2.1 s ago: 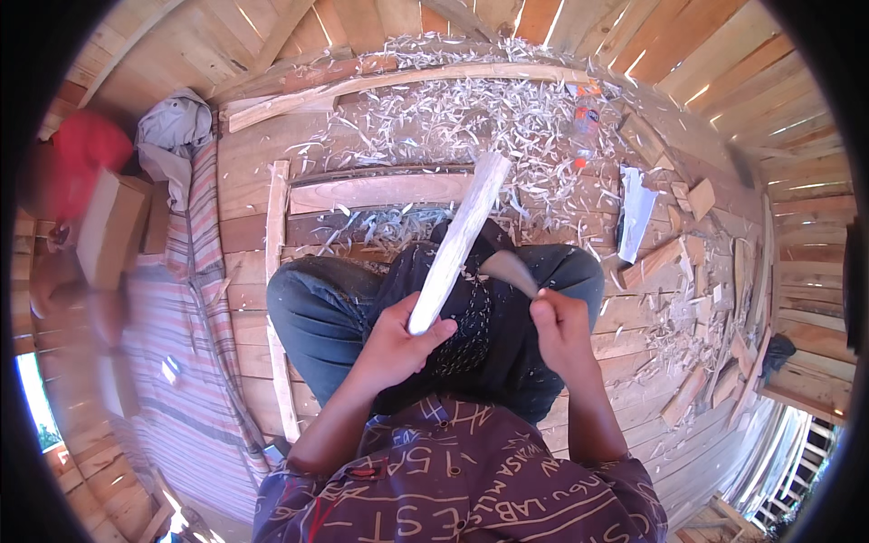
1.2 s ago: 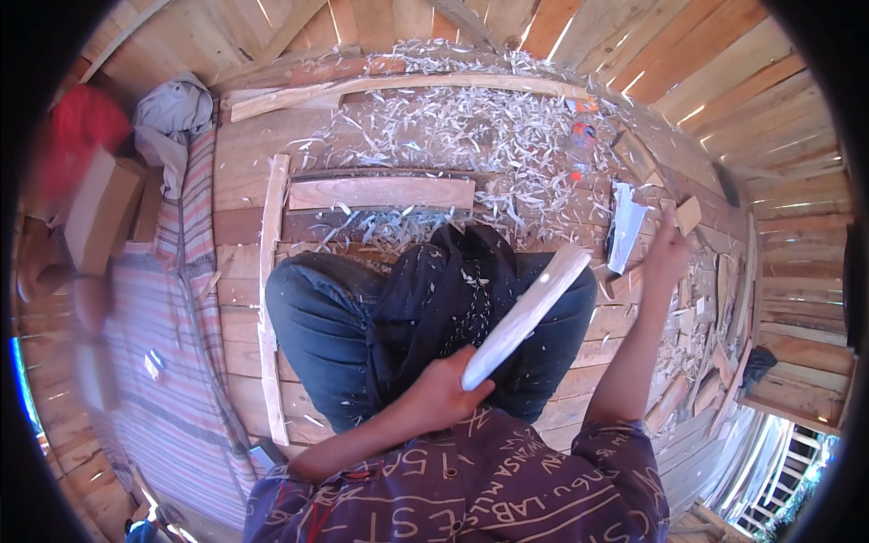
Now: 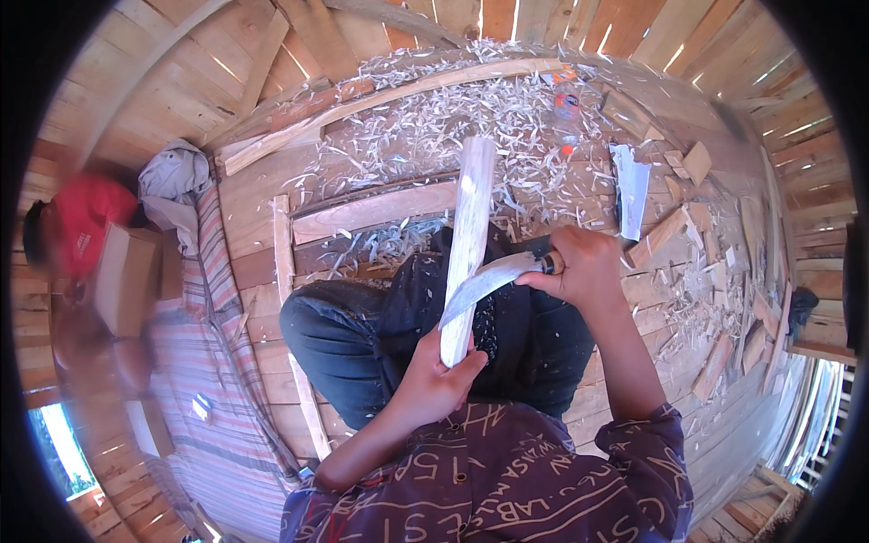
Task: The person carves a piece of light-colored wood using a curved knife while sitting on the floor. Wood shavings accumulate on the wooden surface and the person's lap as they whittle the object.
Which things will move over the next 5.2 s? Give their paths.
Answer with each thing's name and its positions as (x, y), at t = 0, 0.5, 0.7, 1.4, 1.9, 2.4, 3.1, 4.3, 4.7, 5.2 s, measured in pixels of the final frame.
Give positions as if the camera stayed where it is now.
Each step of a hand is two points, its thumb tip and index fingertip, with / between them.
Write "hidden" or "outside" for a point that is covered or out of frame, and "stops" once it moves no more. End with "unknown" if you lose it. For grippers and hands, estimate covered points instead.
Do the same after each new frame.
light-colored wooden stick: (467, 250) (453, 250) (462, 258) (442, 256) (458, 255) (372, 257) (441, 246) (515, 317) (461, 257) (433, 251)
curved knife: (516, 266) (529, 265) (511, 264) (545, 229) (502, 235) (584, 216) (495, 219) (666, 153) (500, 289) (487, 204)
left hand: (483, 355)/(471, 354) (468, 351)/(456, 343) (477, 359)/(468, 346) (466, 351)/(450, 341) (485, 370)/(469, 360) (413, 335)/(402, 335) (476, 361)/(463, 352) (506, 412)/(504, 377) (471, 345)/(456, 308) (479, 359)/(457, 307)
right hand: (512, 278)/(566, 262) (533, 281)/(570, 286) (513, 277)/(564, 262) (548, 243)/(573, 260) (500, 249)/(556, 229) (580, 215)/(601, 237) (490, 230)/(544, 214) (668, 145)/(647, 175) (504, 305)/(544, 305) (500, 193)/(542, 201)

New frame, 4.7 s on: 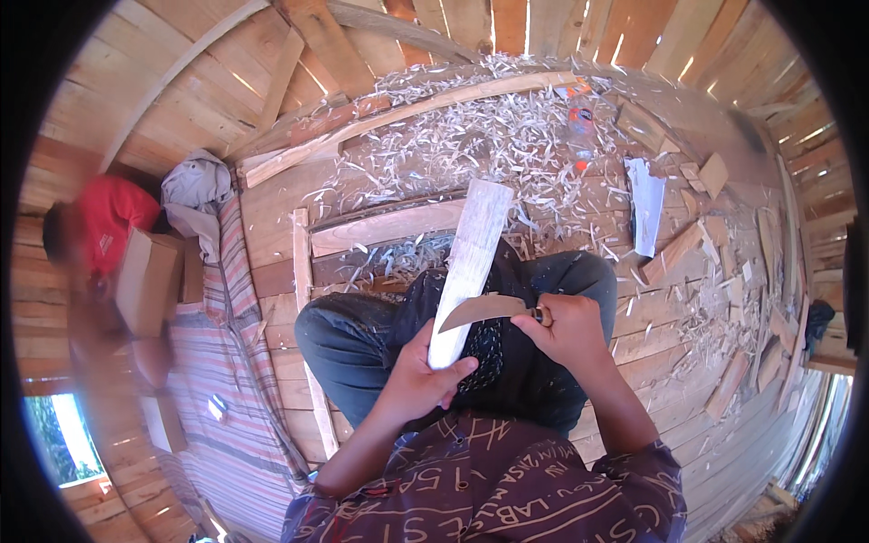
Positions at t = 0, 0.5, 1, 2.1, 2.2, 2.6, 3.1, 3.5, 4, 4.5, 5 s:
light-colored wooden stick: (470, 274) (442, 268) (430, 276) (454, 284) (458, 289) (391, 295) (447, 282) (411, 274) (346, 293) (457, 248) (527, 324)
curved knife: (508, 307) (497, 223) (521, 281) (498, 292) (502, 276) (614, 193) (498, 270) (465, 225) (583, 171) (500, 262) (682, 121)
left hand: (475, 361)/(463, 324) (482, 374)/(464, 323) (441, 350)/(437, 335) (458, 358)/(457, 376) (461, 360)/(460, 378) (401, 356)/(408, 368) (464, 364)/(455, 373) (447, 353)/(444, 361) (374, 342)/(380, 350) (451, 320)/(461, 311) (502, 386)/(512, 382)
right hand: (511, 323)/(552, 323) (509, 212)/(552, 220) (519, 298)/(551, 306) (497, 306)/(537, 302) (503, 285)/(550, 275) (608, 194)/(612, 229) (500, 281)/(547, 263) (467, 241)/(517, 224) (580, 174)/(583, 214) (498, 277)/(537, 273) (670, 106)/(655, 143)

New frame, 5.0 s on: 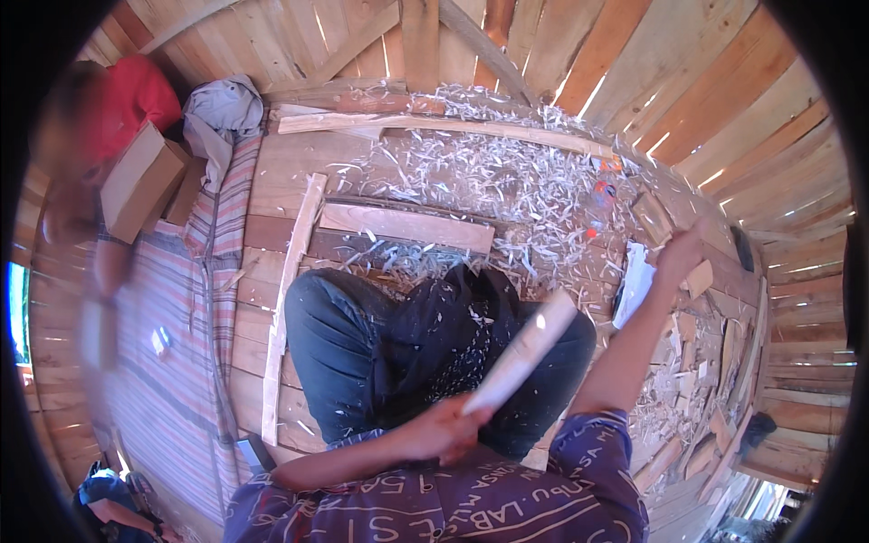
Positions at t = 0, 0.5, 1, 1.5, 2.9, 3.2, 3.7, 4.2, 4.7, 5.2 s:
light-colored wooden stick: (521, 356) (479, 256) (548, 356) (467, 257) (478, 289) (481, 301) (490, 279) (471, 260) (455, 210) (500, 181)
curved knife: (695, 228) (585, 290) (694, 225) (544, 313) (552, 313) (529, 269) (509, 313) (504, 237) (528, 201) (529, 242)
left hand: (487, 405)/(491, 405) (460, 289)/(469, 313) (512, 399)/(505, 411) (468, 333)/(465, 308) (464, 356)/(455, 345) (475, 378)/(469, 360) (466, 340)/(462, 334) (461, 324)/(451, 319) (442, 258)/(441, 267) (482, 231)/(479, 234)
right hand: (691, 212)/(666, 238) (579, 291)/(571, 314) (695, 225)/(668, 252) (539, 325)/(548, 347) (553, 330)/(579, 343) (538, 279)/(571, 295) (513, 322)/(538, 336) (520, 237)/(534, 258) (534, 218)/(527, 249) (525, 248)/(538, 252)

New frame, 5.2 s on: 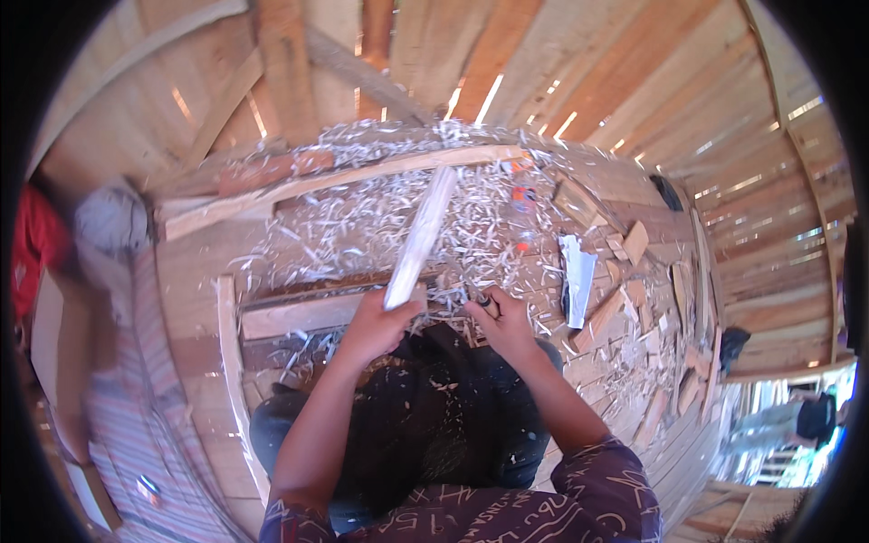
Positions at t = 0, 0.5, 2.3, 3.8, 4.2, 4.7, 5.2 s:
light-colored wooden stick: (421, 239) (370, 221) (389, 252) (449, 278) (425, 245) (453, 272) (491, 369)
curved knife: (470, 293) (441, 204) (483, 245) (511, 207) (571, 262) (542, 300) (627, 267)
left hand: (418, 304)/(415, 305) (408, 292)/(403, 292) (408, 304)/(411, 307) (447, 344)/(434, 332) (429, 319)/(423, 319) (445, 339)/(440, 330) (471, 423)/(467, 414)
right hand: (468, 302)/(482, 298) (476, 203)/(480, 194) (499, 258)/(507, 253) (536, 220)/(543, 215) (567, 270)/(585, 282) (538, 324)/(545, 329) (622, 281)/(617, 299)

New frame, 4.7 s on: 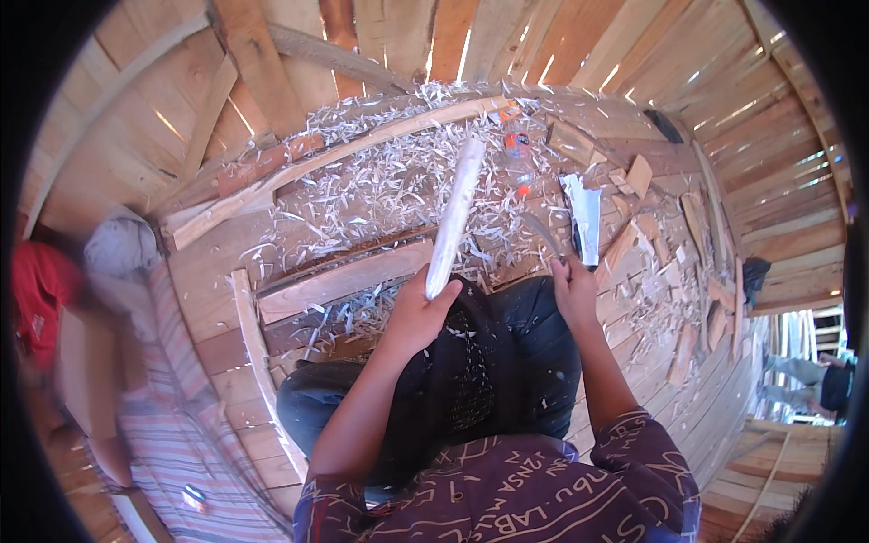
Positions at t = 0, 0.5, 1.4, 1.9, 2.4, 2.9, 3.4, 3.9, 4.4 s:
light-colored wooden stick: (455, 219) (507, 310) (530, 372) (480, 339) (490, 329) (476, 325) (482, 336) (425, 350) (473, 275)
curved knife: (550, 239) (630, 196) (629, 236) (523, 324) (539, 275) (547, 264) (513, 326) (640, 213) (548, 288)
left hand: (456, 285)/(451, 278) (494, 368)/(489, 360) (512, 441)/(504, 441) (487, 417)/(469, 392) (500, 412)/(483, 392) (488, 410)/(473, 395) (495, 416)/(484, 414) (459, 425)/(450, 430) (474, 334)/(471, 334)
right hand: (549, 263)/(558, 268) (627, 210)/(626, 231) (617, 241)/(608, 262) (532, 333)/(563, 325) (546, 288)/(575, 290) (560, 263)/(584, 275) (525, 334)/(554, 325) (629, 222)/(621, 242) (557, 302)/(569, 306)

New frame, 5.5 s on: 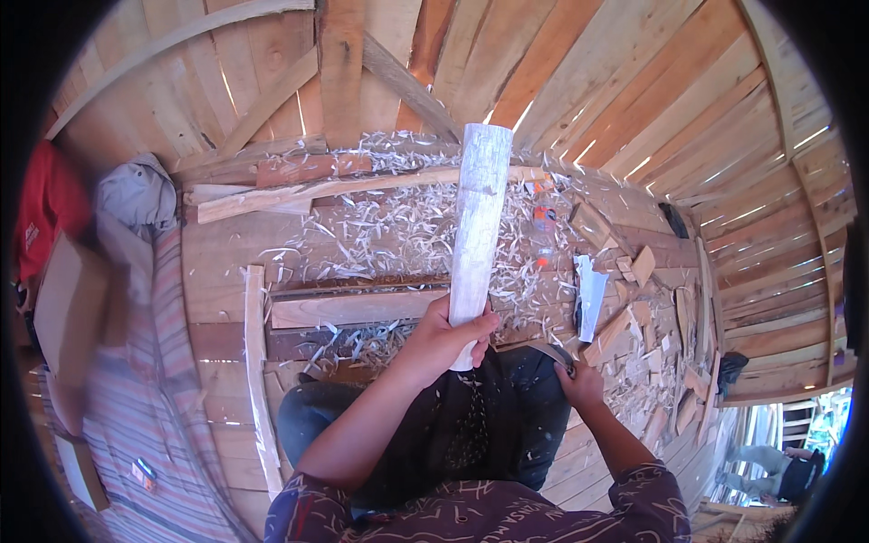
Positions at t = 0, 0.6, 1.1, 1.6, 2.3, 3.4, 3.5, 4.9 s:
light-colored wooden stick: (477, 238) (482, 243) (483, 247) (510, 260) (498, 252) (583, 357) (571, 337) (517, 387)
curved knife: (555, 354) (558, 354) (559, 355) (582, 330) (548, 229) (704, 227) (696, 238) (536, 356)
left hand: (494, 320)/(490, 316) (496, 323)/(493, 326) (501, 325)/(496, 325) (497, 330)/(496, 310) (497, 327)/(486, 307) (540, 415)/(530, 399) (531, 393)/(524, 377) (511, 440)/(500, 440)
right hand: (557, 366)/(573, 374) (557, 365)/(570, 372) (556, 365)/(570, 370) (575, 343)/(572, 359) (553, 243)/(600, 243) (703, 246)/(698, 268) (687, 262)/(684, 281) (540, 371)/(560, 370)

